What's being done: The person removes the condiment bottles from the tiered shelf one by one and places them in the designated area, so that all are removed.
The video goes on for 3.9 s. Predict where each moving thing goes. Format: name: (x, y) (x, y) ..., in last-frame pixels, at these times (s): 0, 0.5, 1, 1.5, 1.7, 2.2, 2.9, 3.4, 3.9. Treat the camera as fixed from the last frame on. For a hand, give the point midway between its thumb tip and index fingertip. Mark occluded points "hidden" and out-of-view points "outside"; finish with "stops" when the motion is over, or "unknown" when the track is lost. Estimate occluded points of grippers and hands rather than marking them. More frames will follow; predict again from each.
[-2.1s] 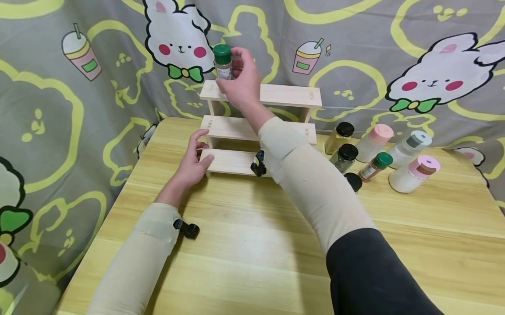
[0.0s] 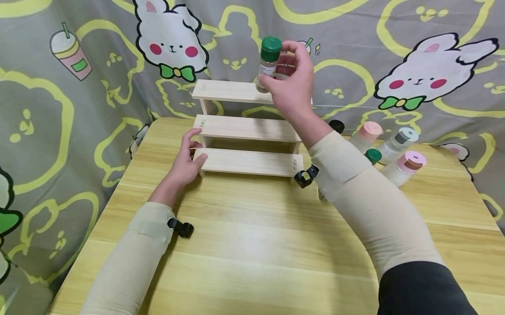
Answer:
green-capped spice bottle with white label: (267, 64) (294, 65) (331, 80) (368, 104) (379, 113) (396, 140) (389, 171) (377, 184) (371, 189)
right hand: (269, 60) (295, 62) (332, 78) (371, 101) (382, 110) (403, 136) (393, 172) (381, 185) (375, 190)

